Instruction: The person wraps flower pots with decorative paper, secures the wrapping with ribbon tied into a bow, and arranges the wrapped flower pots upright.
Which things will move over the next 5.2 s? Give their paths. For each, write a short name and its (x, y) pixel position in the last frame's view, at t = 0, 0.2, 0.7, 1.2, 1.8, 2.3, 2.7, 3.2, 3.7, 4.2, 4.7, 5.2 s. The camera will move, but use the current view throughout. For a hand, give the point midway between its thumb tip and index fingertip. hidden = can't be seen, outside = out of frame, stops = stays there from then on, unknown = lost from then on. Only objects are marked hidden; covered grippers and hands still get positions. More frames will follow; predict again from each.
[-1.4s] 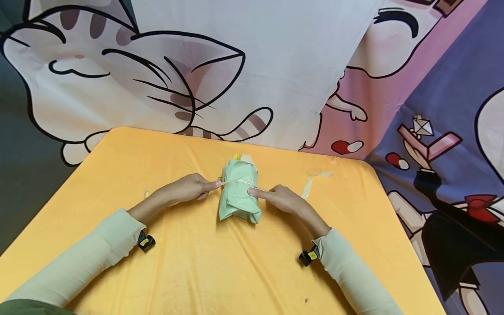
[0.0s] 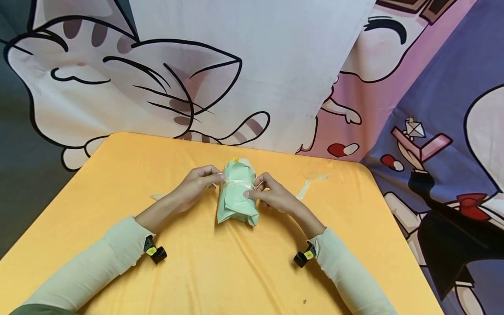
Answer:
left hand: (222, 179) (225, 176) (233, 177) (235, 176) (235, 179) stops
right hand: (251, 190) (250, 191) (250, 191) (250, 191) (250, 191) (257, 190) (307, 187) (295, 169) (265, 152) (242, 162) (243, 169) (235, 181)

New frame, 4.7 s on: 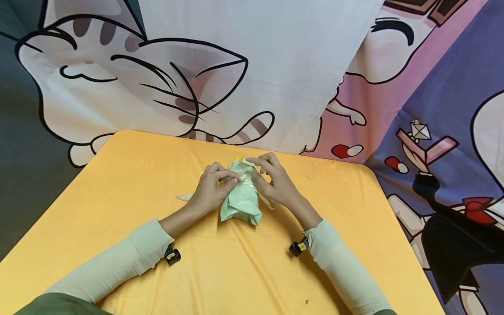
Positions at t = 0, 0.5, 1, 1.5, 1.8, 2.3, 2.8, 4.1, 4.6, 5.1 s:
cream satin ribbon: (246, 182) (243, 180) (243, 178) (243, 178) (243, 179) (239, 178) (236, 179) (231, 178) stops
left hand: (238, 180) (237, 180) (237, 179) (238, 180) (237, 180) (231, 174) (227, 171) (165, 163) (203, 169) (192, 182)
right hand: (248, 168) (239, 181) (237, 180) (241, 184) stops

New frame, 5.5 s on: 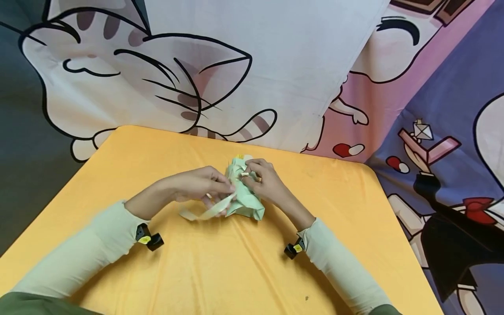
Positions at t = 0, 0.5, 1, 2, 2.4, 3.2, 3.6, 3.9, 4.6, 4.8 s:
cream satin ribbon: (236, 179) (240, 180) (243, 182) (244, 177) stops
left hand: (231, 198) (254, 214) (242, 173) (241, 178) stops
right hand: (244, 180) (245, 178) (244, 179) (244, 177) (242, 177) (260, 205) (282, 200) (285, 220) (272, 183) (248, 174)

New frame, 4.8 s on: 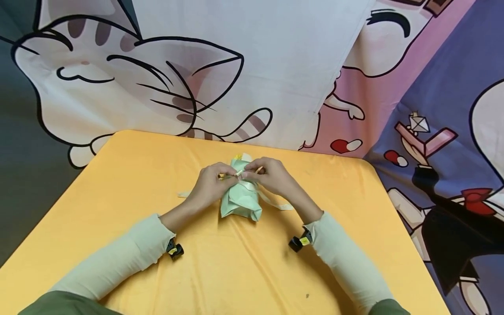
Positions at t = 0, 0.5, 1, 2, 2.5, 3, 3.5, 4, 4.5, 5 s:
right hand: (244, 174) (246, 174) (247, 174) (242, 178) (241, 174) (241, 172) (244, 170) (250, 170) (256, 170) (264, 177)

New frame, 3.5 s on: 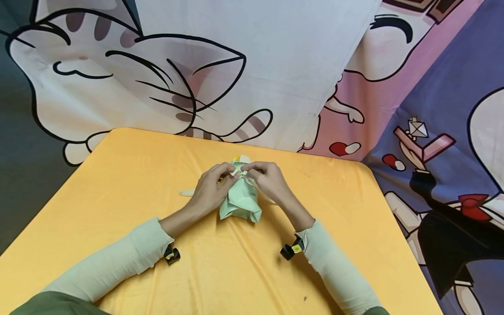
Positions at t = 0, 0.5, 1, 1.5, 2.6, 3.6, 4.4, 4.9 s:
flower pot wrapped in green paper: (240, 193) (240, 193) (240, 193) (240, 193) (240, 192) (240, 177) (245, 138) (246, 141)
cream satin ribbon: (241, 175) (242, 177) (243, 175) (244, 177) (245, 172) (239, 166) (241, 145) (244, 157)
left hand: (237, 175) (237, 176) (235, 175) (231, 175) (230, 175) (237, 173) (239, 140) (236, 143)
right hand: (244, 171) (250, 171) (256, 171) (263, 179) (248, 182) (243, 176) (250, 141) (251, 145)

